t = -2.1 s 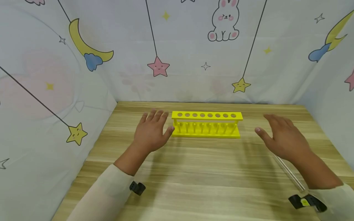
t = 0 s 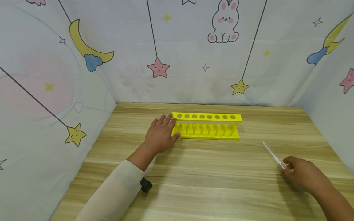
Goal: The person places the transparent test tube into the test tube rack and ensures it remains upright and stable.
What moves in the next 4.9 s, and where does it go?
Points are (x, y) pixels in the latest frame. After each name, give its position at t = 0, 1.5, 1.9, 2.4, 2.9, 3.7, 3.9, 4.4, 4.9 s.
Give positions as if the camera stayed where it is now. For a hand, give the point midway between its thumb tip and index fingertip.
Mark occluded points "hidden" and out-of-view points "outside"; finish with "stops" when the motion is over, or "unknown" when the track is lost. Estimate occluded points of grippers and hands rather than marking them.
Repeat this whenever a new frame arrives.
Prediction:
transparent test tube: (283, 166) (284, 164) (287, 159) (286, 154) (289, 149) (291, 144) (291, 142) (291, 139) (289, 135)
right hand: (276, 164) (279, 163) (280, 156) (280, 155) (282, 153) (281, 146) (281, 145) (280, 142) (279, 139)

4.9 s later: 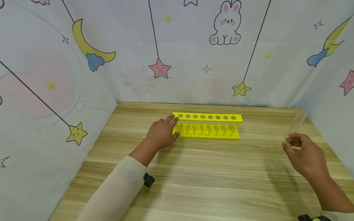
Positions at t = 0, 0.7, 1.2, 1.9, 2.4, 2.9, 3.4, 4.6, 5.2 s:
transparent test tube: (290, 136) (287, 132) (287, 130) (288, 127) (287, 125) (285, 122) (283, 119) (280, 116) (276, 114)
right hand: (280, 139) (277, 136) (276, 135) (275, 133) (274, 132) (272, 128) (270, 126) (268, 123) (265, 121)

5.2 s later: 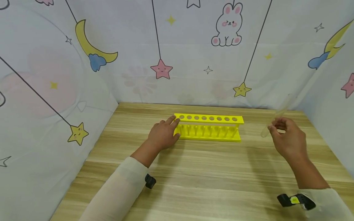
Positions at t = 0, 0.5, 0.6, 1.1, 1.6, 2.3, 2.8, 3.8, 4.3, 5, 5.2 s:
transparent test tube: (278, 115) (276, 115) (276, 115) (275, 115) (273, 115) (270, 113) (269, 112) (266, 111) stops
right hand: (266, 122) (265, 122) (264, 122) (264, 121) (262, 120) (261, 119) (259, 118) (258, 116) (257, 116) stops

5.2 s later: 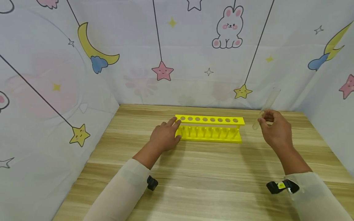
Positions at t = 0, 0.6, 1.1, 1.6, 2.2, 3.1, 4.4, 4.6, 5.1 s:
transparent test tube: (266, 109) (265, 108) (264, 107) (263, 106) (262, 105) (259, 104) (254, 103) stops
right hand: (257, 115) (257, 114) (255, 113) (255, 112) (254, 111) (252, 109) (247, 109) stops

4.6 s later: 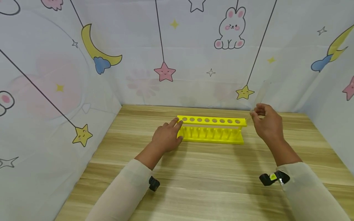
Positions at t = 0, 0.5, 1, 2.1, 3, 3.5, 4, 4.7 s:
transparent test tube: (257, 103) (255, 102) (253, 102) (250, 101) (247, 101) (245, 101) (243, 101) (240, 101)
right hand: (250, 109) (248, 109) (246, 108) (244, 107) (240, 107) (238, 106) (236, 106) (234, 107)

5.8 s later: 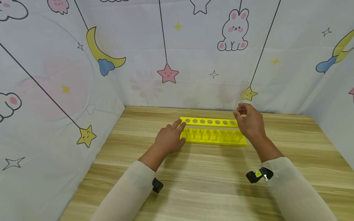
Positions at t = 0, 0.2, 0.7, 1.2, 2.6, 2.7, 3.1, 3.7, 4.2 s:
transparent test tube: (239, 102) (238, 102) (236, 102) (235, 102) (229, 101) (229, 101) (226, 102) (224, 104) (223, 105)
right hand: (232, 109) (231, 109) (230, 108) (229, 109) (222, 108) (222, 108) (220, 109) (218, 109) (217, 110)

